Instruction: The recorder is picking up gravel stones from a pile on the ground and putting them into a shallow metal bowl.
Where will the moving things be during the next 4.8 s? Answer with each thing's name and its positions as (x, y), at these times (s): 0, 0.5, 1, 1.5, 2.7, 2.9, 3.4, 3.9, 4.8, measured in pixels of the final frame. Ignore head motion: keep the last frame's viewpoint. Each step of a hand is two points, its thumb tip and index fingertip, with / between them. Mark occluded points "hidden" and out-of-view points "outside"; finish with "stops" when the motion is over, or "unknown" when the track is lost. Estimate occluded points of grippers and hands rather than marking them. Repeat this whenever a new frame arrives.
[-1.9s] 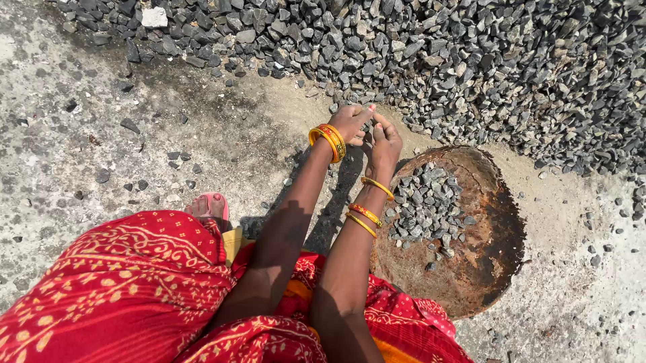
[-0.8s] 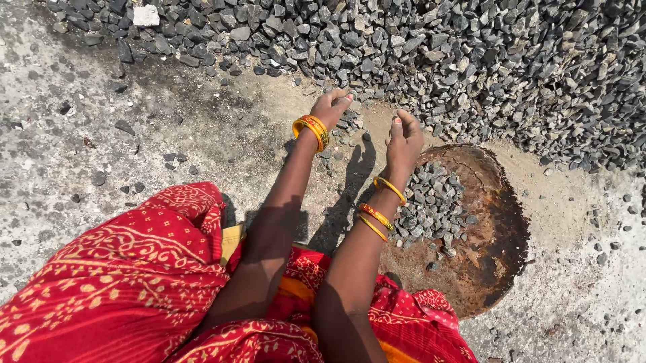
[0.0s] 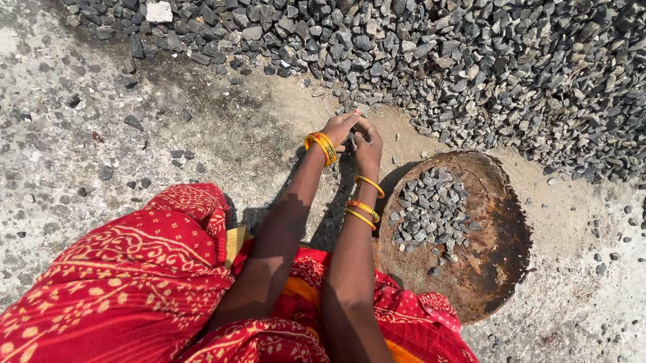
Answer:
handful of grey gravel: hidden hidden hidden hidden hidden hidden (359, 137) (357, 134) (352, 149)
left hand: (359, 112)/(365, 122) (348, 110)/(345, 116) (350, 111)/(348, 119) (362, 102)/(361, 111) (467, 163)/(464, 147) (397, 96)/(390, 93) (375, 114)/(364, 114) (364, 105)/(359, 117) (363, 120)/(357, 129)
right hand: (355, 135)/(355, 118) (367, 141)/(374, 129) (352, 141)/(351, 126) (367, 133)/(368, 121) (496, 170)/(497, 162) (429, 135)/(430, 128) (359, 138)/(366, 124) (360, 138)/(363, 126) (359, 153)/(358, 135)

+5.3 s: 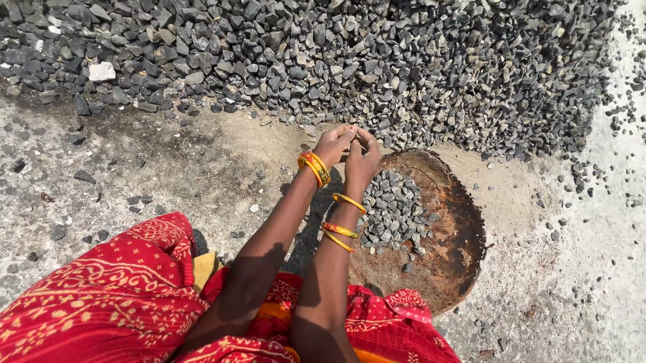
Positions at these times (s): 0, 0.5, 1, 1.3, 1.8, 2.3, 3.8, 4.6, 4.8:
handful of grey gravel: hidden hidden hidden (300, 155) (307, 158) (314, 162) (312, 163) (306, 167) (310, 162)
left hand: (353, 127)/(358, 129) (358, 146)/(370, 150) (312, 132)/(315, 136) (293, 132)/(289, 130) (315, 158)/(309, 152) (316, 155)/(315, 155) (297, 168)/(283, 164) (297, 172)/(305, 161) (302, 158)/(311, 155)
right hand: (354, 142)/(357, 128) (380, 147)/(393, 143) (326, 139)/(341, 131) (312, 153)/(328, 146) (304, 161)/(311, 159) (309, 158)/(313, 153) (319, 166)/(318, 147) (311, 170)/(308, 157) (313, 169)/(311, 150)

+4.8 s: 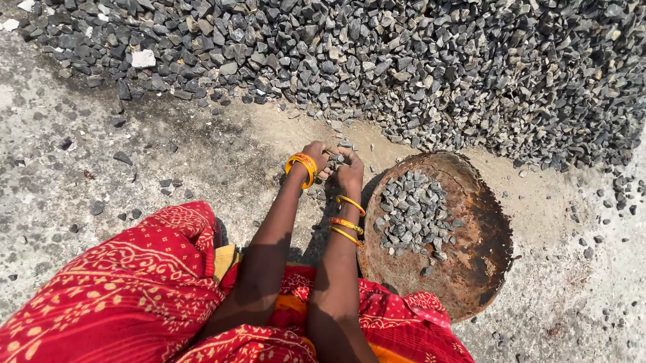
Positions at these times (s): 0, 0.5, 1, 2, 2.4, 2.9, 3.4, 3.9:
handful of grey gravel: (335, 161) (403, 154) hidden hidden hidden hidden hidden hidden
left hand: (328, 157)/(336, 154) (397, 160)/(412, 140) (380, 132)/(382, 122) (324, 132)/(315, 133) (326, 154)/(317, 147) (328, 159)/(328, 156) (334, 166)/(328, 162) (329, 153)/(337, 150)
right hand: (338, 168)/(338, 148) (408, 150)/(417, 136) (448, 149)/(451, 141) (356, 156)/(371, 150) (353, 161)/(367, 143) (347, 166)/(344, 157) (336, 172)/(332, 161) (342, 164)/(338, 146)

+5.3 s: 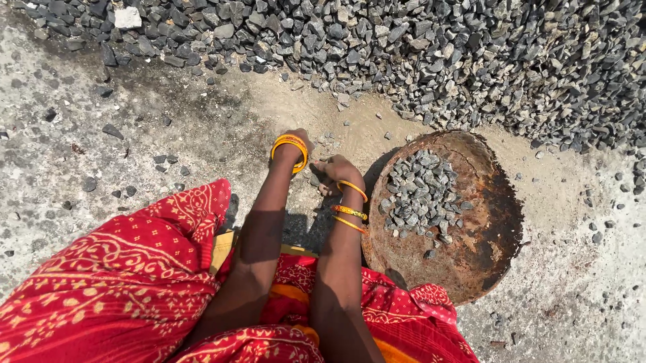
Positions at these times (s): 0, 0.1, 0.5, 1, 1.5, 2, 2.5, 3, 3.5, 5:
handful of grey gravel: hidden hidden hidden (324, 145) (330, 148) (333, 138) (444, 145) hidden hidden hidden
left hand: (305, 142)/(298, 142) (323, 145)/(313, 144) (306, 141)/(300, 141) (311, 136)/(314, 131) (326, 138)/(316, 136) (325, 126)/(331, 127) (440, 149)/(457, 132) (425, 147)/(432, 135) (220, 46)/(182, 30) (317, 107)/(310, 102)
right hand: (316, 162)/(323, 170) (316, 154)/(318, 159) (346, 146)/(350, 132) (335, 151)/(327, 137) (322, 157)/(324, 146) (338, 146)/(335, 129) (451, 145)/(464, 125) (455, 125)/(473, 116) (362, 119)/(391, 118) (332, 117)/(330, 101)

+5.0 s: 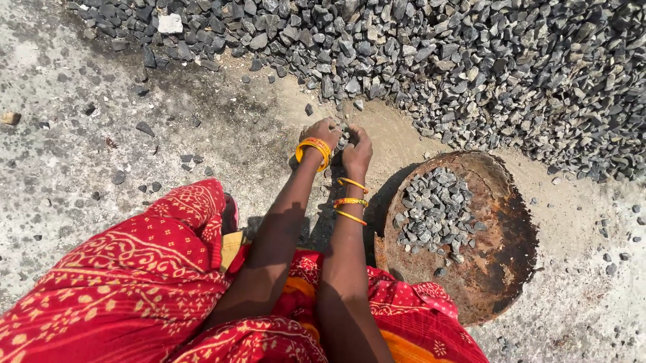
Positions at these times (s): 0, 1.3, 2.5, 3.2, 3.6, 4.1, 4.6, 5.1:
handful of grey gravel: hidden hidden (341, 139) (363, 137) (490, 197) hidden hidden hidden
handful of grey gravel: hidden hidden hidden hidden (335, 180) (339, 174) (343, 169) (351, 153)
left hand: (338, 131)/(331, 125) (494, 198)/(501, 189) (335, 143)/(344, 119) (351, 129)/(362, 115) (475, 193)/(493, 167) (348, 135)/(344, 127) (342, 146)/(335, 144) (356, 132)/(349, 134)
right hand: (353, 144)/(352, 128) (516, 193)/(530, 184) (340, 147)/(339, 128) (364, 146)/(371, 124) (501, 195)/(519, 184) (368, 152)/(372, 145) (347, 160)/(344, 163) (360, 150)/(357, 145)

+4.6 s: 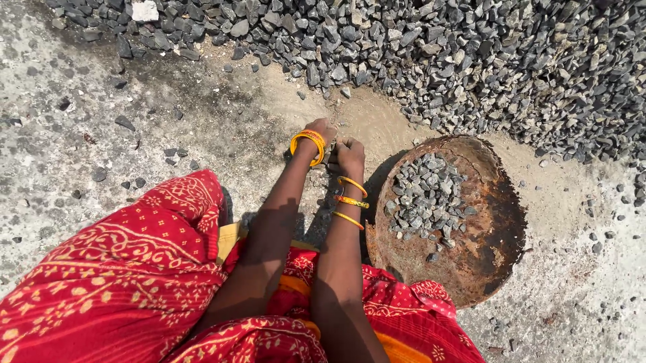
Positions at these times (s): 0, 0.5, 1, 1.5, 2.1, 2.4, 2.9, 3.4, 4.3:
handful of grey gravel: (334, 151) (342, 134) (412, 131) hidden hidden hidden hidden hidden hidden
handful of grey gravel: hidden hidden hidden hidden (336, 141) (336, 138) (438, 151) hidden hidden
left hand: (333, 130)/(325, 128) (346, 114)/(339, 116) (409, 117)/(415, 110) (371, 92)/(368, 91) (345, 118)/(326, 122) (340, 108)/(331, 126) (431, 128)/(438, 135) (319, 130)/(301, 132) (328, 133)/(324, 129)
right hand: (338, 143)/(335, 146) (351, 132)/(348, 127) (423, 125)/(423, 118) (433, 118)/(435, 111) (342, 144)/(343, 133) (341, 142)/(338, 128) (454, 150)/(462, 128) (317, 164)/(323, 169) (349, 149)/(353, 136)

